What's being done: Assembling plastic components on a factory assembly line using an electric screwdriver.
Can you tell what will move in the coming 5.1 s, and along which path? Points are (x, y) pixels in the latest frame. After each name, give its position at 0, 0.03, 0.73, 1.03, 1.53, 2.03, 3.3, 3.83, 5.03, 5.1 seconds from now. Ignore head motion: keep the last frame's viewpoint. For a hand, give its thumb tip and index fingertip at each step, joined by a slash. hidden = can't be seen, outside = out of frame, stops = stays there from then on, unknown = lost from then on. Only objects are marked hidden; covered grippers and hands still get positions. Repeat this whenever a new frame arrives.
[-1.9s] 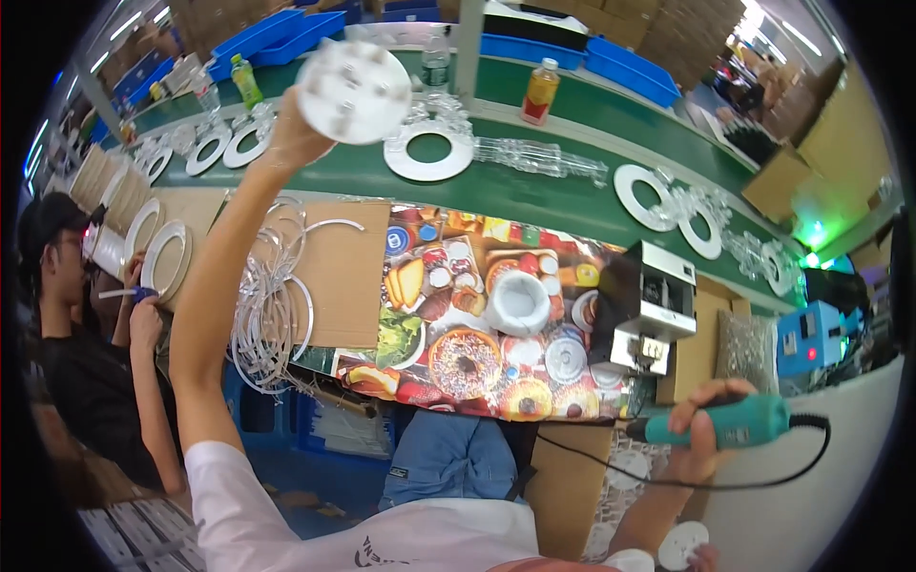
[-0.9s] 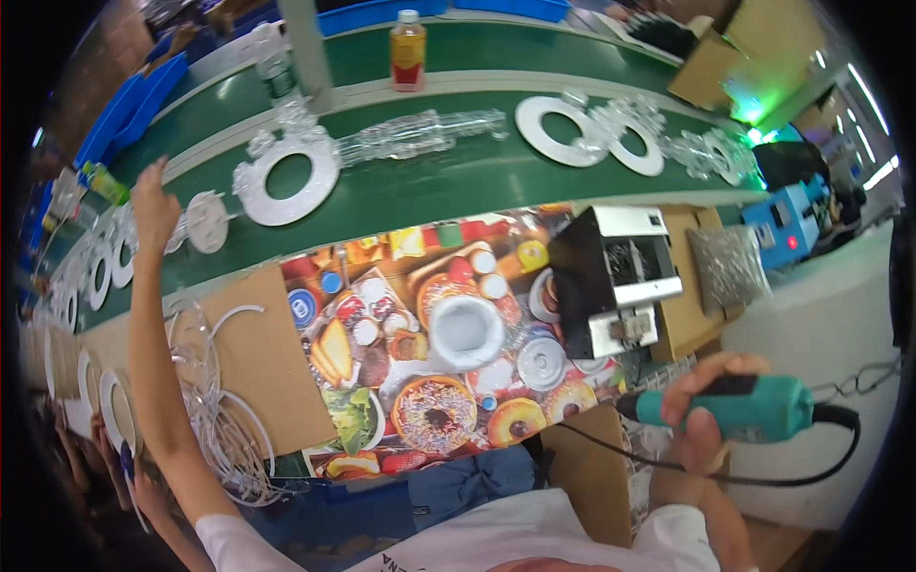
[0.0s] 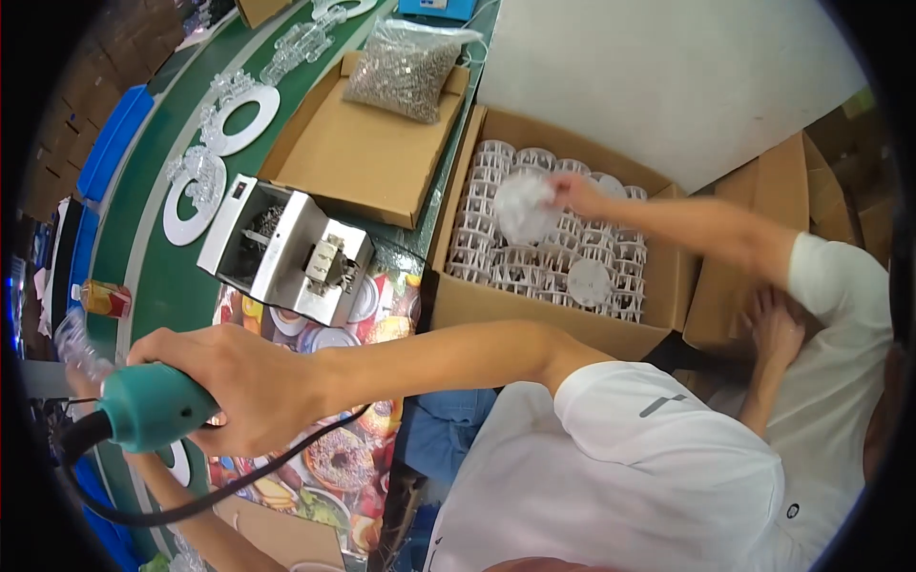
teal electric screwdriver: (155, 405) (156, 403) (174, 386) stops
clear plastic tower: (83, 347) (71, 366) outside (406, 564) (436, 534) (442, 511) (434, 508) (440, 512) (440, 484) (440, 478)
white plastic disc with pegs: hidden hidden hidden (519, 203) (534, 207) (554, 239) hidden hidden hidden hidden
left hand: (200, 325)/(193, 321) (202, 334)/(196, 329) (270, 425)/(257, 421) (315, 464)/(298, 462) (390, 503)/(366, 504) (441, 520)/(408, 522) outside outside/(356, 571) (427, 535)/(391, 521) (426, 532)/(390, 516)
right hand: (198, 437)/(141, 374) (199, 435)/(143, 371) (456, 225)/(447, 207) (529, 220)/(524, 196) (554, 198)/(546, 189) (574, 202)/(563, 196) (497, 390)/(474, 363) (518, 448)/(484, 440) (659, 230)/(652, 218) (673, 234)/(667, 220)

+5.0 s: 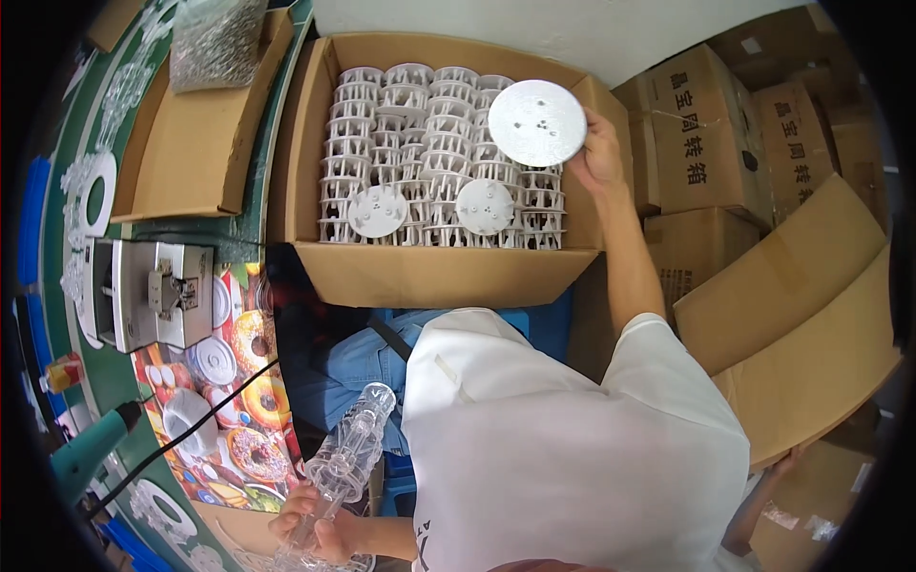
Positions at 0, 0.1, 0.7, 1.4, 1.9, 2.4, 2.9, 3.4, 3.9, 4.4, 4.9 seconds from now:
clear plastic tower: (341, 465) (338, 460) (345, 453) (386, 499) (336, 515) (315, 494) (340, 440) (353, 416) (351, 415) (344, 418) (354, 420)
white plastic disc with pegs: (484, 206) (484, 206) (484, 206) (484, 206) (484, 206) (484, 206) (489, 211) (531, 186) (489, 209) (517, 171) (524, 167)
left hand: (322, 527)/(286, 516) (318, 524)/(281, 512) (309, 473)/(274, 471) (326, 520)/(278, 500) (318, 534)/(269, 514) (305, 535)/(272, 528) (322, 499)/(285, 492) (351, 456)/(310, 454) (354, 448)/(314, 448) (345, 458)/(308, 457) (355, 458)/(316, 456)
right hand: (568, 123)/(556, 109) (586, 127)/(575, 109) unknown

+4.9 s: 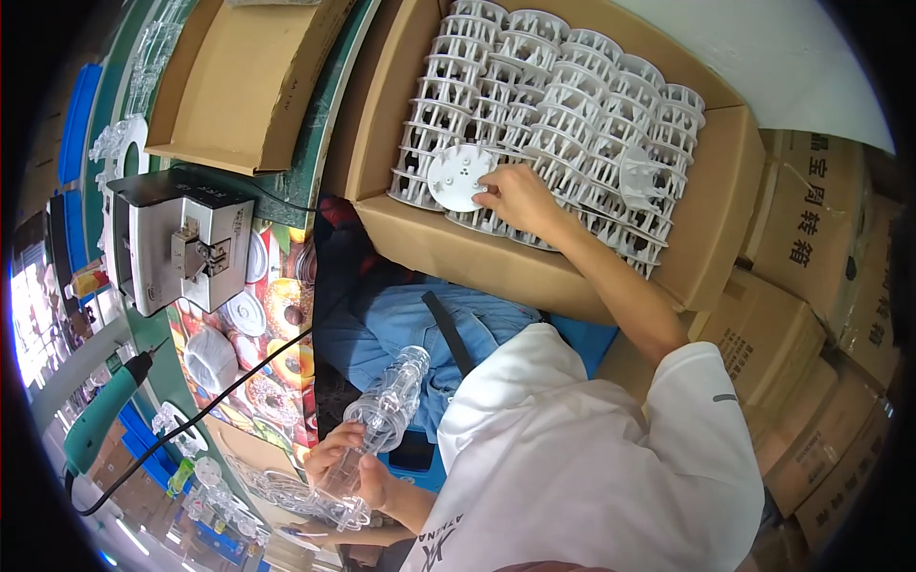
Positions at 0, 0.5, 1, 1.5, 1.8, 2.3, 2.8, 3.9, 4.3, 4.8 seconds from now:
teal electric screwdriver: (103, 412) (103, 412) (103, 412) (103, 412) (103, 412) (103, 412) (103, 412) (103, 412) (86, 404) (132, 483)
clear plastic tower: (375, 422) (377, 423) (364, 447) (387, 429) (367, 438) (356, 422) (374, 394) (344, 469) (266, 457) (197, 522)
white plastic disc with pegs: (462, 177) (504, 167) (428, 242) (323, 338) (316, 344) (310, 382) (308, 407) (314, 465) (187, 459) (156, 525)
left hand: (367, 459)/(330, 449) (382, 433)/(346, 427) (395, 432)/(366, 415) (408, 425)/(395, 394) (393, 442)/(374, 412) (383, 421)/(364, 385) (387, 376)/(374, 355) (361, 455)/(260, 446) (237, 455)/(209, 463) (187, 536)/(177, 550)
right hand: (483, 202)/(484, 188) (538, 211)/(526, 192) (470, 279)/(432, 254) (385, 362)/(341, 319) (385, 359)/(343, 326) (389, 374)/(368, 353) (359, 410)/(378, 372) (140, 446)/(73, 381) (76, 350)/(58, 322) (113, 379)/(74, 338)

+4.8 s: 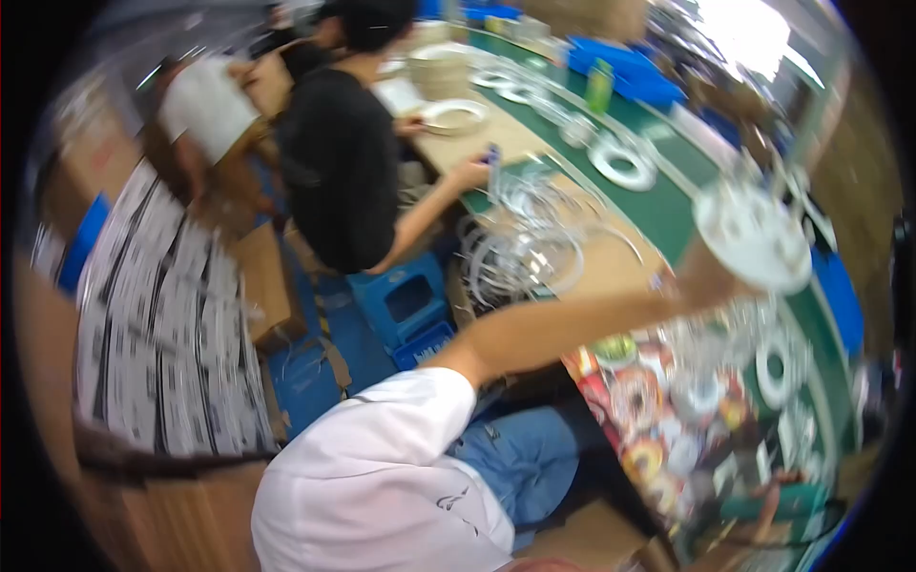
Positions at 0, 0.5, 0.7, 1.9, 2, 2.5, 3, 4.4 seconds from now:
teal electric screwdriver: (773, 503) (786, 544) (783, 544) (802, 472) (817, 474) hidden (891, 297) (809, 489)
clear plastic tower: (720, 322) (750, 355) (719, 359) (687, 390) (686, 389) (673, 399) (673, 398) (680, 396)
white plastic disc with pegs: (753, 236) (784, 268) (751, 293) (721, 334) (723, 333) (724, 368) (729, 375) (716, 345)
left hand: (718, 247)/(727, 203) (784, 321)/(787, 312) (751, 340)/(764, 311) (715, 365)/(731, 338) (718, 364)/(735, 332) (711, 401)/(737, 334) (716, 411)/(747, 362) (706, 375)/(730, 324)
right hand: (772, 483)/(799, 459) (764, 527)/(797, 518) (766, 525)/(798, 519) (790, 457)/(810, 454) (806, 461)/(827, 456) unknown

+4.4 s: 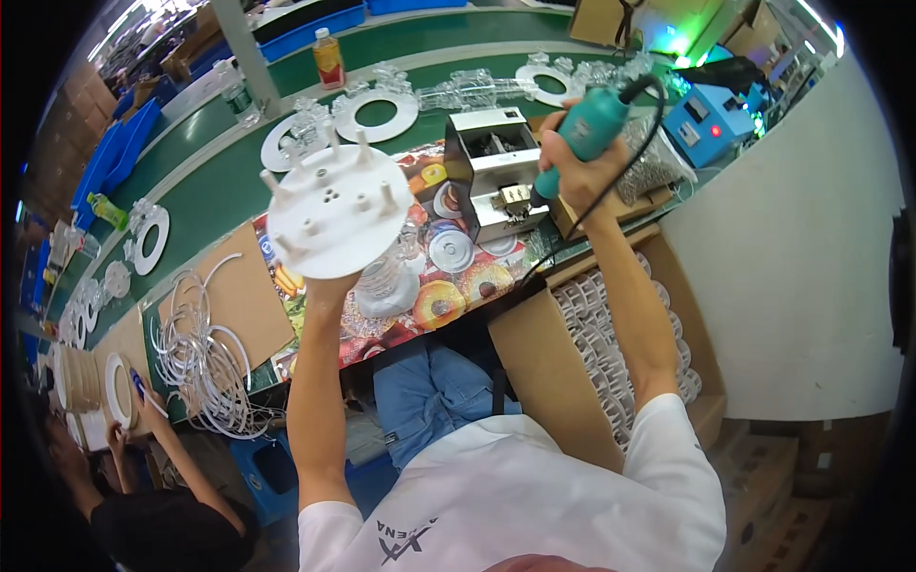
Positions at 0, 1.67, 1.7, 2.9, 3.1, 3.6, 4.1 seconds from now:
teal electric screwdriver: (582, 137) (223, 57) (226, 60) (580, 138) (561, 135) (576, 137) outside
white plastic disc with pegs: (338, 209) (373, 200) (372, 202) (341, 210) (320, 225) (336, 212) (372, 201)
left hand: (369, 229)/(322, 183) (403, 236)/(357, 184) (402, 236)/(355, 183) (381, 238)/(349, 189) (392, 241)/(366, 193) (391, 240)/(366, 195) (386, 232)/(340, 188)

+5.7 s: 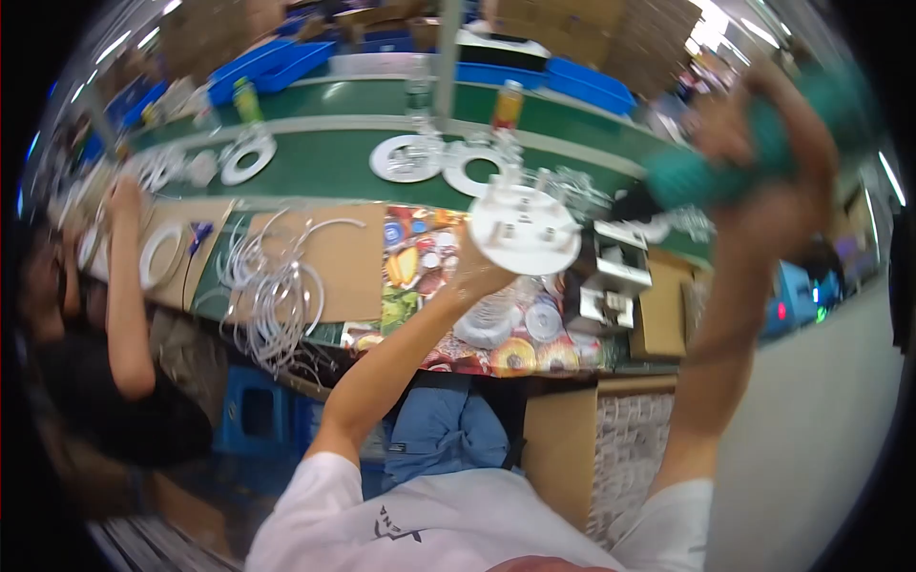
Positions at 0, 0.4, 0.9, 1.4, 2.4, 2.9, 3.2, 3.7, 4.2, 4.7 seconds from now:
teal electric screwdriver: (751, 150) (702, 360) (668, 319) (616, 307) (635, 255) (605, 218) stops
clear plastic tower: (490, 303) (482, 172) (359, 111) (287, 152) (288, 152) (288, 152) (288, 152) (288, 152) hidden hidden
white plastic disc with pegs: (524, 229) (478, 44) (376, 113) (340, 145) (336, 146) (336, 146) (336, 146) (336, 146) hidden hidden
clear plastic tower: (572, 193) (572, 193) (572, 193) (572, 193) (552, 190) (560, 153) (411, 203) (503, 398) (490, 421) (495, 422)
left hand: (537, 250)/(545, 214) (509, 96)/(505, 77) (358, 86)/(363, 71) (323, 146)/(329, 132) (556, 213)/(580, 184) (556, 187)/(561, 134) (423, 264)/(406, 160) (468, 464)/(448, 393) (444, 475)/(438, 435) (436, 471)/(445, 423)
right hand: (795, 138)/(751, 80) (695, 343)/(722, 313) (655, 325)/(686, 288) (656, 325)/(673, 302) (605, 281)/(648, 248) (632, 295)/(664, 267) (581, 368)/(611, 309) (526, 360)/(526, 342) (461, 421)/(487, 391) (501, 420)/(528, 404)

